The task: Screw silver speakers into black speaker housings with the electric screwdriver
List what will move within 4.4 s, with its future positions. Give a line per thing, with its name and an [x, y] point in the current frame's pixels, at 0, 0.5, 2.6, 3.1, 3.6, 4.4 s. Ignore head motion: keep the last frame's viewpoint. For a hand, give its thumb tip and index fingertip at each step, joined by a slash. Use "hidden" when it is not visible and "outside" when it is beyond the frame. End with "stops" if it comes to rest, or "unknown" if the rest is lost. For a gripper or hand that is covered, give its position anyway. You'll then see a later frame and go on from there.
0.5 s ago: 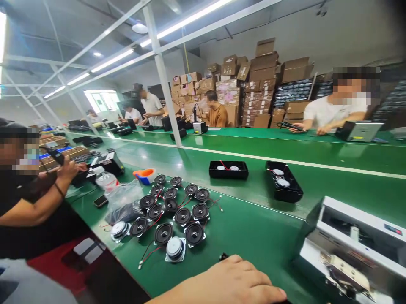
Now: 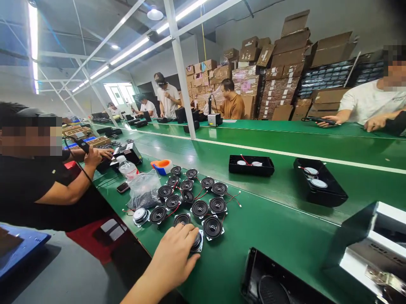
silver speaker with red wire: [194, 241] [198, 248] [184, 270] [189, 268] [195, 264] [196, 268]
silver speaker with red wire: [213, 226] [209, 227] hidden outside outside outside
left hand: [193, 254]/[200, 232] [199, 261]/[200, 243] unknown

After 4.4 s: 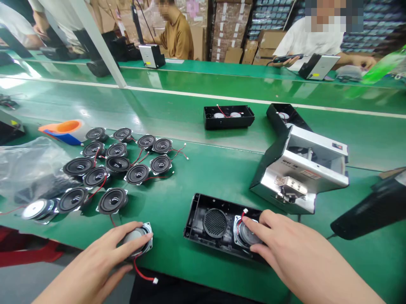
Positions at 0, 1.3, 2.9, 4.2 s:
black electric screwdriver: [371, 211] [371, 211] outside hidden
silver speaker with red wire: [137, 241] [218, 222] [216, 221] hidden
left hand: [128, 258]/[148, 238] [205, 230]/[217, 222] [206, 243]/[234, 202] [251, 244]/[252, 223]
right hand: [260, 244]/[245, 222] [259, 247]/[251, 229] [373, 213]/[375, 197] unknown

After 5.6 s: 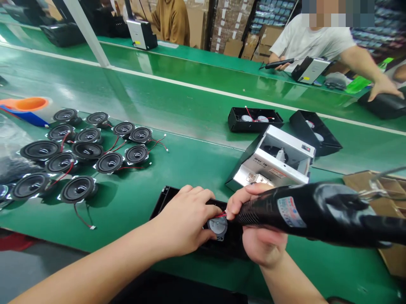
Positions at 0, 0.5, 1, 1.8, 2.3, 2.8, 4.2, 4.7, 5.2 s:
black electric screwdriver: [304, 213] [321, 197] [337, 181] [314, 226] [298, 258] [270, 285] hidden [331, 172] [233, 189]
black speaker housing: [203, 225] [205, 225] [204, 224] [203, 224] [205, 225] [205, 227] [201, 226] [197, 223] [192, 227]
left hand: [214, 237]/[218, 220] [216, 239]/[217, 217] [216, 239]/[217, 217] [217, 239]/[217, 217] [217, 238]/[218, 218] [218, 241]/[218, 218] [182, 238]/[188, 185] [165, 240]/[174, 178] [167, 219]/[180, 188]

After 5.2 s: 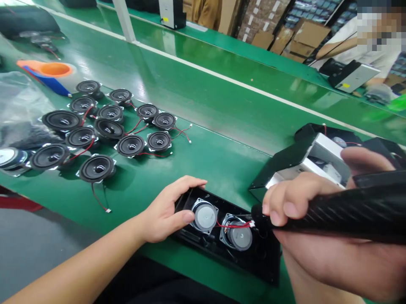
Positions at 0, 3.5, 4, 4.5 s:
black electric screwdriver: [339, 213] hidden [314, 216] [304, 213]
black speaker housing: [223, 232] [233, 242] [225, 233] [225, 232]
left hand: [196, 219]/[208, 185] [237, 231]/[222, 229] [217, 252]/[221, 195] [218, 246]/[222, 195]

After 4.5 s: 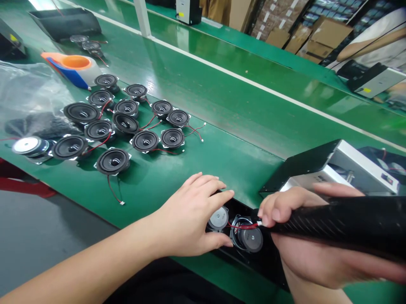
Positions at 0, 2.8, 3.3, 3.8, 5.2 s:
black electric screwdriver: [339, 222] hidden outside hidden hidden
left hand: [230, 246]/[234, 195] [213, 217]/[233, 199] [211, 220]/[232, 199] [203, 212]/[226, 198] [204, 226]/[219, 209]

